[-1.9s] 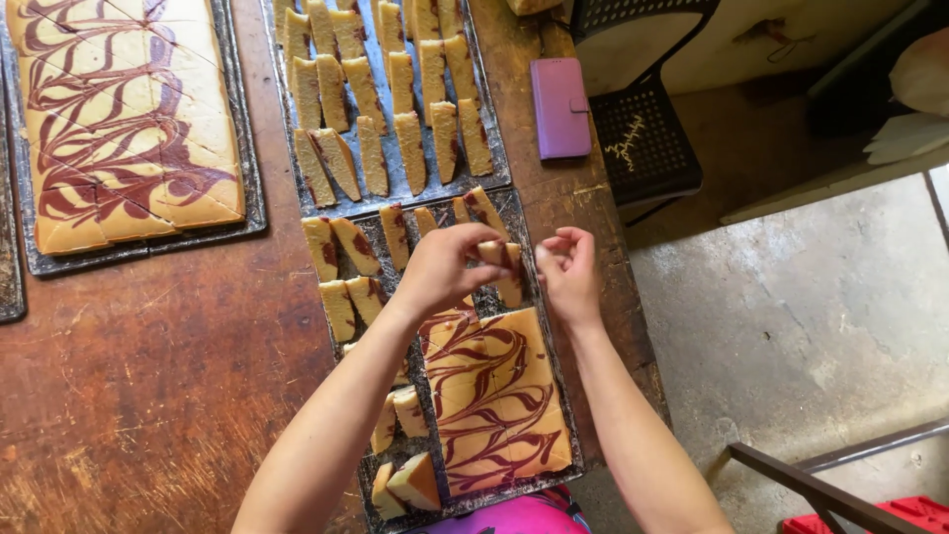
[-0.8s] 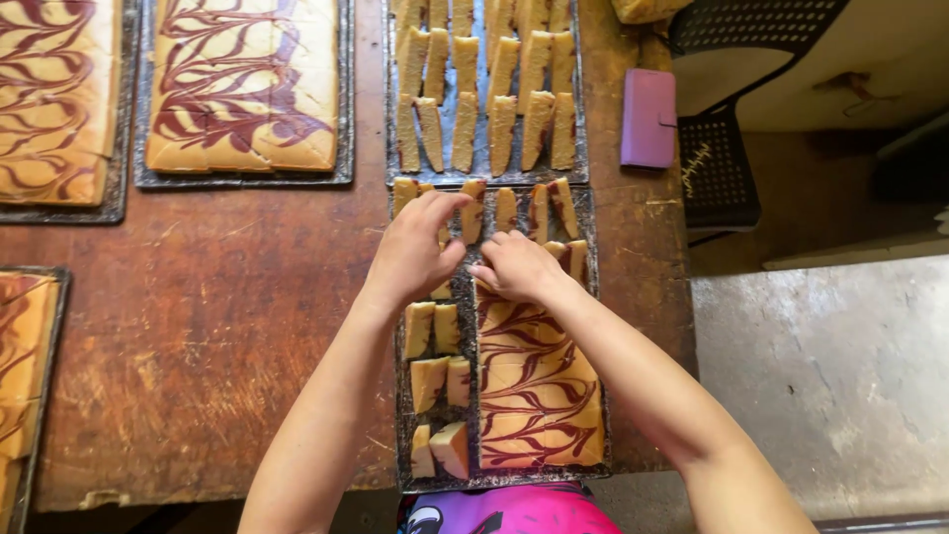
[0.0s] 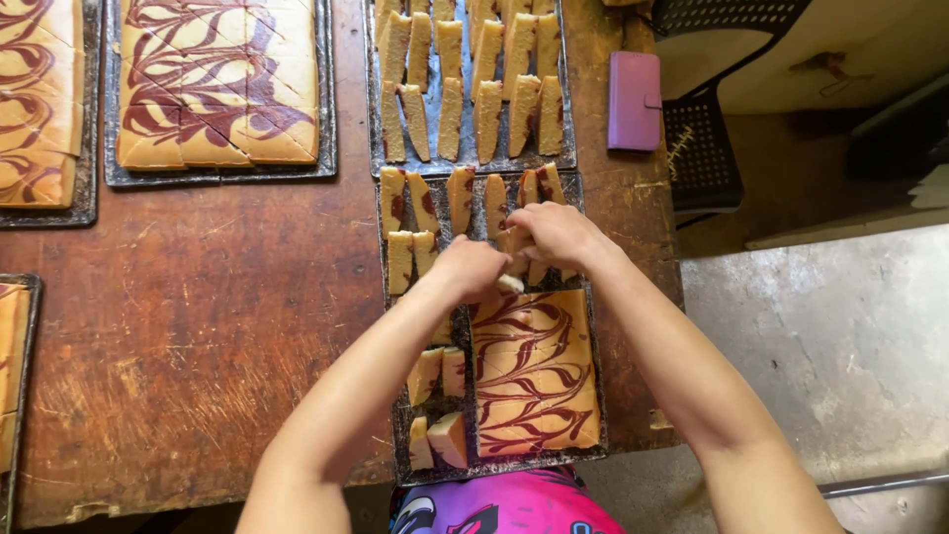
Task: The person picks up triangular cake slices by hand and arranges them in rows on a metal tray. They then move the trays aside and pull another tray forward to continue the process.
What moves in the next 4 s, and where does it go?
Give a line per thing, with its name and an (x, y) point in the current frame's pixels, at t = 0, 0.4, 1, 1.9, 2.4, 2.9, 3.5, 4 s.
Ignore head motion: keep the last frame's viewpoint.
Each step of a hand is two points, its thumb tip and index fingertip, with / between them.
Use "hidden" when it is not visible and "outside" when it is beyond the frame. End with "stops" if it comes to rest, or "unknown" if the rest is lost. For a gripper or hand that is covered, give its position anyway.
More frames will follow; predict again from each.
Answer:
triangular cake slice: (504, 283) (472, 274) (467, 262) stops
triangular cake slice: hidden (491, 330) (484, 324) (474, 317) (475, 316) (467, 311) stops
triangular cake slice: hidden hidden hidden (545, 318) (545, 318) (569, 335) (571, 314) (539, 314)
triangular cake slice: hidden hidden hidden hidden (561, 301) (610, 333) (628, 322) (566, 307)
left hand: (500, 297)/(500, 278) (488, 245)/(485, 223) (473, 240)/(477, 208) (494, 306)/(481, 284) (495, 304)/(494, 271) (571, 359)/(556, 332) (585, 344)/(581, 278) (547, 305)/(545, 288)
right hand: (526, 256)/(514, 229) (505, 258)/(504, 236) (493, 324)/(486, 292) (522, 303)/(524, 279) (549, 308)/(563, 288) (622, 334)/(616, 328) (646, 304)/(630, 291) (559, 328)/(564, 277)

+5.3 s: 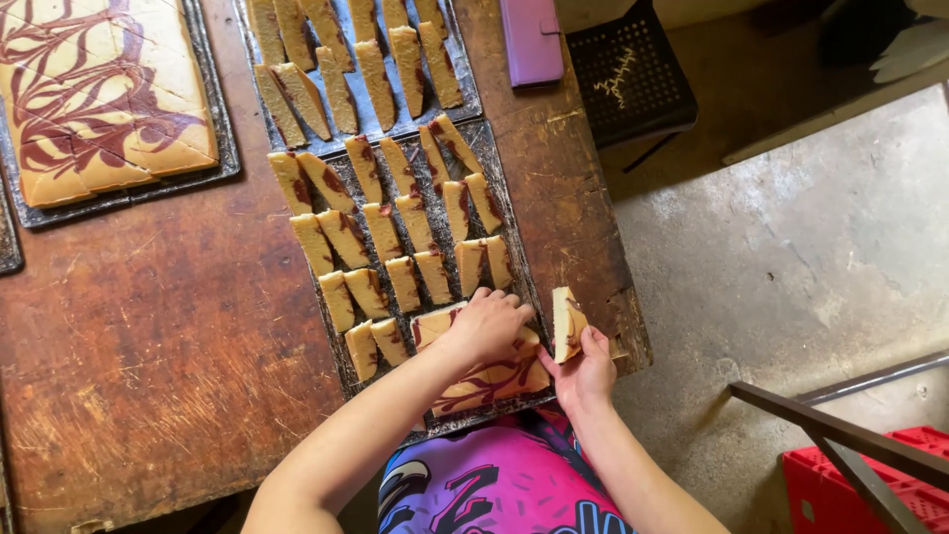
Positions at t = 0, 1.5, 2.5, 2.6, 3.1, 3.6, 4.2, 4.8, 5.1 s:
triangular cake slice: (522, 335) (482, 313) (485, 299) stops
triangular cake slice: (566, 323) (510, 298) stops
triangular cake slice: (503, 374) (503, 374) (534, 352) (537, 354) (520, 368) (504, 373) (498, 366) stops
triangular cake slice: hidden (521, 356) (586, 350) (589, 350) (543, 357) (527, 356) stops
triangular cake slice: hidden hidden (450, 316) (450, 316) (450, 316) (450, 316) (437, 333) (443, 306) (446, 297)
triangular cake slice: hidden hidden (429, 331) (429, 331) (429, 331) (429, 331) (432, 336) (435, 342) (450, 342)
left hand: (525, 353)/(522, 321) (477, 315)/(478, 287) (547, 355)/(538, 315) (551, 351)/(539, 305) (530, 385)/(531, 353) (503, 374)/(503, 354) (358, 366)/(335, 326) (436, 348)/(414, 329) (452, 361)/(444, 331)
right hand: (588, 329)/(581, 323) (516, 345)/(532, 327) (619, 345)/(612, 337) (620, 346)/(609, 337) (555, 360)/(562, 335) (522, 374)/(525, 335) (401, 328)/(413, 309) (437, 301)/(429, 293) (463, 303)/(441, 281)

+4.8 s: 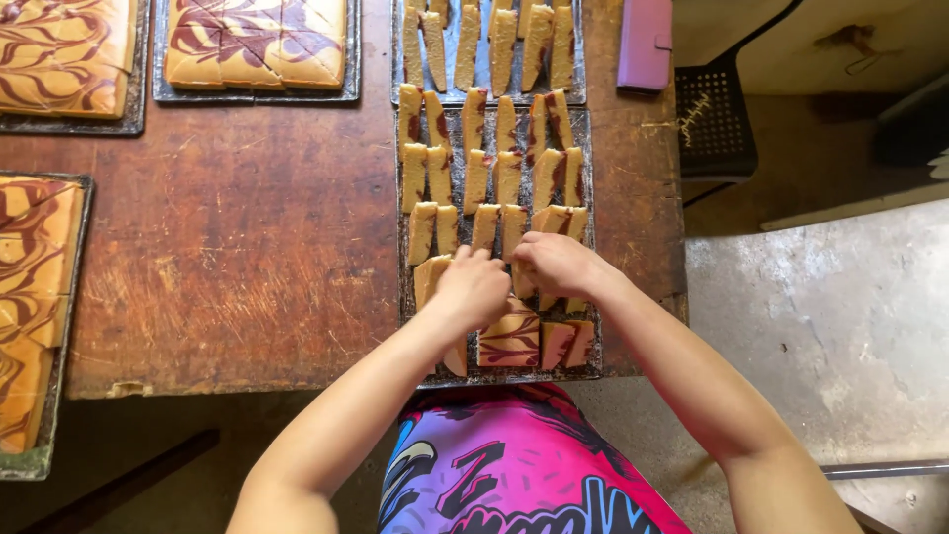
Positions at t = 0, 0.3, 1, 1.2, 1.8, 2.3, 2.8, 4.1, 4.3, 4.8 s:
triangular cake slice: (509, 307) (520, 313) (508, 280) stops
triangular cake slice: (519, 335) (519, 335) (516, 340) (511, 341) (523, 335) (540, 327) (540, 342) stops
triangular cake slice: (498, 353) (498, 353) (498, 353) (498, 353) (498, 353) (522, 360) (511, 340) (493, 347) stops
left hand: (514, 311)/(495, 289) (523, 328)/(519, 300) (495, 277)/(505, 260) (497, 271)/(499, 262) (517, 295)/(503, 284) (522, 369)/(516, 350) (518, 329)/(518, 315) (336, 452)/(316, 403) (310, 435)/(289, 384) (201, 302)/(201, 255)
right hand: (522, 270)/(514, 262) (543, 279)/(528, 255) (508, 363)/(511, 328) (505, 370)/(509, 329) (520, 330)/(511, 314) (552, 334)/(533, 309) (604, 311)/(607, 288) (591, 465)/(582, 445) (490, 495)/(487, 461) (311, 336)/(322, 300)

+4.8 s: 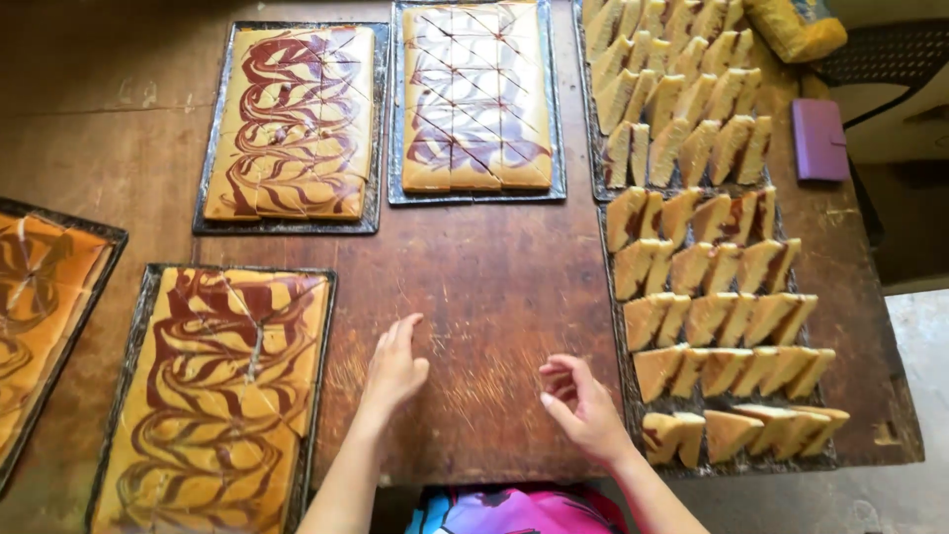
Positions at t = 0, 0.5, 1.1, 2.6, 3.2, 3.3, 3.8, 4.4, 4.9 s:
metal tray of marbled cake: (474, 98) (474, 98) (471, 51) (484, 261) (483, 275) (480, 278) stops
left hand: (420, 359)/(419, 316) (399, 165)/(385, 134) (411, 145)/(398, 136) (395, 360)/(386, 351) (398, 274)/(396, 258) (395, 281)/(394, 264) (392, 273)/(389, 268) (416, 388)/(424, 382) (425, 51)/(422, 9)
right hand: (545, 398)/(551, 364) (539, 223)/(557, 202) (557, 149)/(574, 149) (566, 385)/(579, 376) (553, 381)/(559, 369) (547, 385)/(550, 375) (540, 374)/(541, 370) (543, 355)/(542, 351) (532, 328)/(533, 325)

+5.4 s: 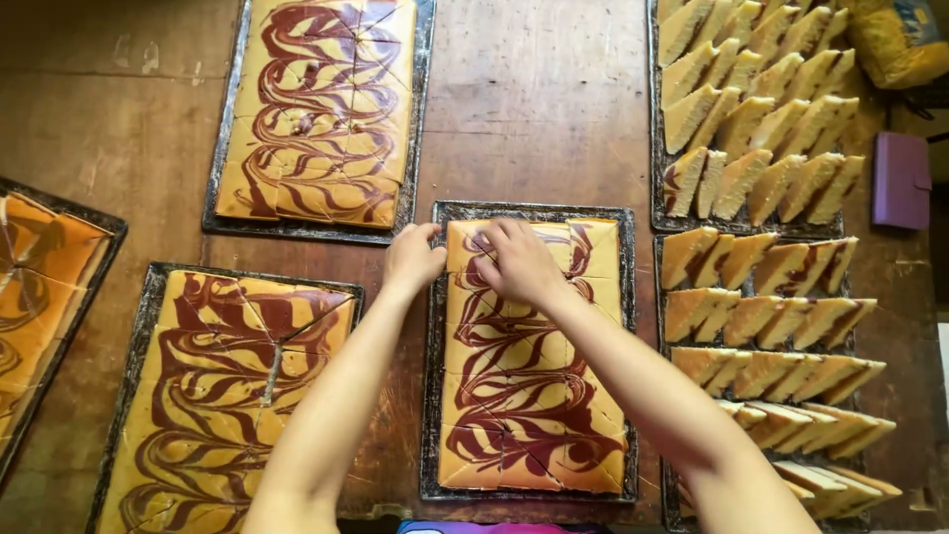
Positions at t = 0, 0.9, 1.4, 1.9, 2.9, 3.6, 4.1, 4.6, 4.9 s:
triangular cake slice: (458, 252) (450, 243) (450, 265) (431, 269) (440, 238) stops
triangular cake slice: hidden hidden (453, 321) (453, 321) (453, 321) (460, 318) (423, 302) (446, 286) (444, 287)
left hand: (440, 250)/(440, 229) (467, 253)/(446, 233) (443, 269)/(431, 254) (423, 290)/(428, 274) (422, 272)/(423, 240) (463, 322)/(445, 293) (427, 324)/(425, 304) (453, 306)/(442, 262) (429, 330)/(432, 303)
right hand: (480, 261)/(485, 233) (463, 222)/(463, 220) (485, 239)/(484, 213) (475, 236)/(474, 217) (460, 260)/(474, 258) (468, 289)/(463, 278) (486, 291)/(476, 269) (475, 302)/(468, 269) (453, 332)/(468, 326)

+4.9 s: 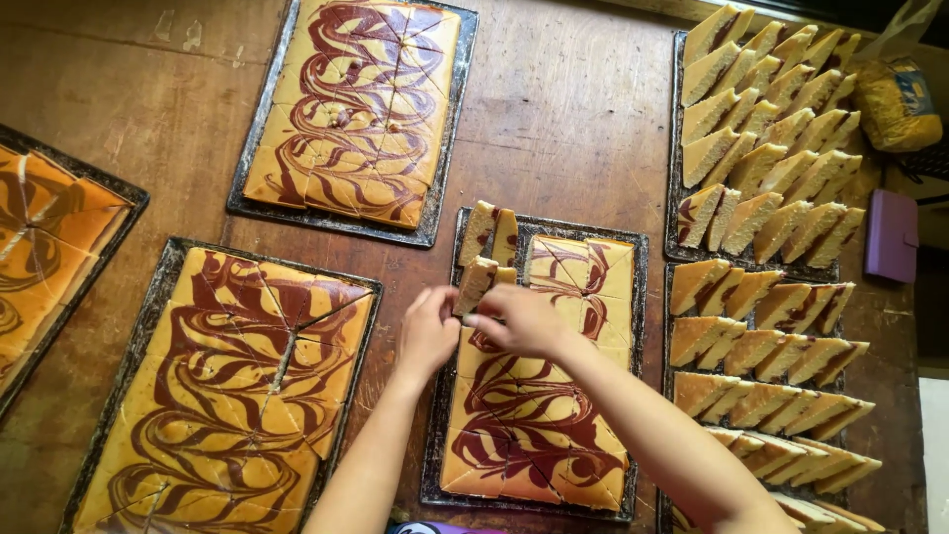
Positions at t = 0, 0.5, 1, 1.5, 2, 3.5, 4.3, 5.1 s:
triangular cake slice: (470, 360) (465, 353) (451, 328) (465, 320) stops
triangular cake slice: hidden hidden (463, 404) (463, 404) (463, 404) (451, 375) (461, 385) (461, 385)
triangular cake slice: hidden hidden (485, 443) (485, 443) (485, 443) (485, 443) (483, 436) (512, 421)
left hand: (448, 321)/(452, 295) (475, 361)/(454, 315) (440, 351)/(433, 340) (471, 338)/(454, 307) (467, 337)/(449, 298) (465, 389)/(448, 350) (463, 485)/(469, 482) (459, 456)/(448, 422)
right hand: (474, 324)/(488, 320) (478, 345)/(465, 323) (500, 328)/(499, 306) (502, 334)/(499, 306) (504, 321)/(510, 304) (498, 385)/(498, 356) (463, 426)/(465, 414) (523, 426)/(524, 397)

